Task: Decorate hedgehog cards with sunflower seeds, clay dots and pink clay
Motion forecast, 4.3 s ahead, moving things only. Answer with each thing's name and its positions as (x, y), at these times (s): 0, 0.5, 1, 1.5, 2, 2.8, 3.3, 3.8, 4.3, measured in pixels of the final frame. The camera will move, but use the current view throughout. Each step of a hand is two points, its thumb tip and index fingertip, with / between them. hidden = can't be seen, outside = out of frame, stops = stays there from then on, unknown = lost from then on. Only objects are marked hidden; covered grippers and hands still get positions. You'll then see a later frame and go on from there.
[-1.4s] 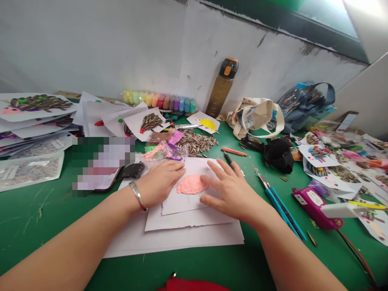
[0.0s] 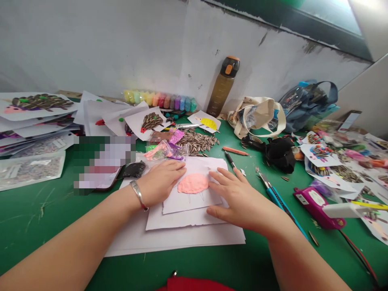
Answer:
right hand: (209, 208)/(206, 185) (211, 209)/(205, 186) (209, 211)/(202, 187) (209, 206)/(201, 189) (209, 203)/(203, 191) (207, 205)/(199, 193) (205, 205)/(198, 196) (204, 209)/(196, 198) (205, 205)/(198, 195)

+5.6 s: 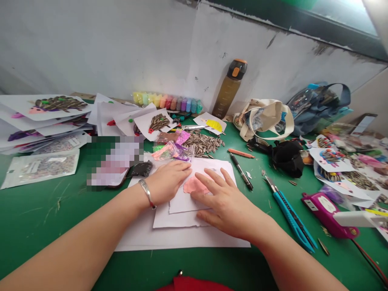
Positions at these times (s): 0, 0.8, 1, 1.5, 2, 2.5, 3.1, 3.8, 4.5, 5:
right hand: (199, 214)/(191, 197) (195, 212)/(186, 192) (197, 209)/(189, 189) (191, 191)/(190, 167) (198, 194)/(196, 170) (201, 191)/(198, 175) (207, 188)/(204, 168) (212, 180)/(208, 164) (213, 172)/(210, 160) (208, 177)/(208, 163)

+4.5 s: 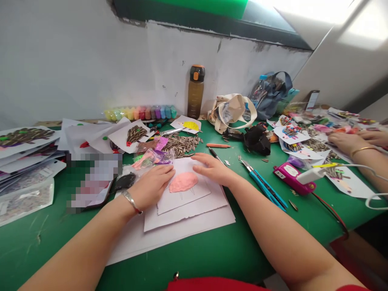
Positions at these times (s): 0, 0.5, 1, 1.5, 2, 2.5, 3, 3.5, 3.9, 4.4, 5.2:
left hand: (169, 180)/(177, 173) (162, 182)/(176, 173) (160, 190)/(176, 182) (163, 188)/(178, 179) (158, 193)/(177, 177) (152, 198)/(174, 183) (155, 199)/(175, 184) (157, 200)/(178, 184) (160, 200)/(182, 185) (165, 199)/(187, 184) (160, 201)/(185, 180)
right hand: (193, 170)/(190, 160) (190, 175)/(190, 163) (188, 177)/(188, 164) (191, 171)/(188, 165) stops

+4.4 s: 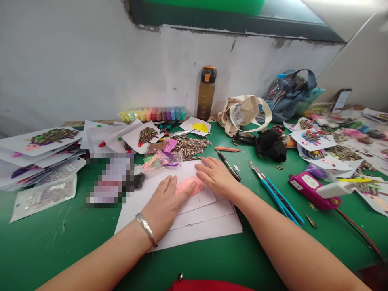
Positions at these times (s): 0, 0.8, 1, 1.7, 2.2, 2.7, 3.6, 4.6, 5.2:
left hand: (172, 200)/(194, 186) (166, 201)/(191, 182) (161, 199)/(182, 185) (161, 194)/(176, 191) (162, 194)/(177, 192) (164, 192)/(178, 189) stops
right hand: (198, 173)/(195, 168) (198, 173)/(195, 167) (198, 172)/(195, 166) (181, 212)/(176, 193) (180, 207)/(177, 192) (181, 206)/(177, 190) (192, 195)/(189, 183) (190, 193)/(186, 180) (191, 190)/(188, 180)

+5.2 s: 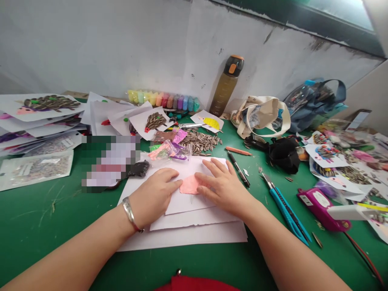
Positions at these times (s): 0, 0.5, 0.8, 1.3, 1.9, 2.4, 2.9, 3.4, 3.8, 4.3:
right hand: (199, 188)/(195, 177) (204, 185)/(200, 173) (202, 188)/(198, 177) (198, 189)/(195, 173) (198, 191)/(193, 177) (196, 193)/(192, 180) (194, 194)/(190, 177) (200, 193)/(196, 179) stops

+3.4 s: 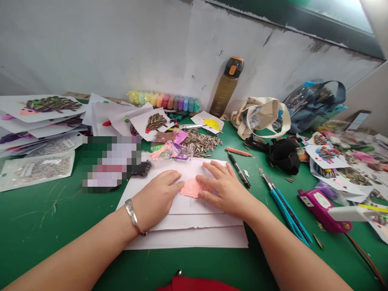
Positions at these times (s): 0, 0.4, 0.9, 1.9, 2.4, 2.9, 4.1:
flattened pink clay piece: (193, 188) (193, 188) (194, 188) (196, 190) (200, 189) (201, 188) (198, 186)
left hand: (174, 189)/(186, 186) (174, 189)/(186, 186) (175, 189)/(185, 187) (175, 190)/(185, 191) (193, 190)/(195, 188) (196, 189)/(196, 185) (190, 188)/(193, 186)
right hand: (200, 194)/(196, 180) (201, 195)/(197, 182) (203, 194)/(200, 178) (210, 198)/(204, 184) (201, 200)/(198, 182) (200, 200)/(196, 178) (197, 193)/(198, 170)

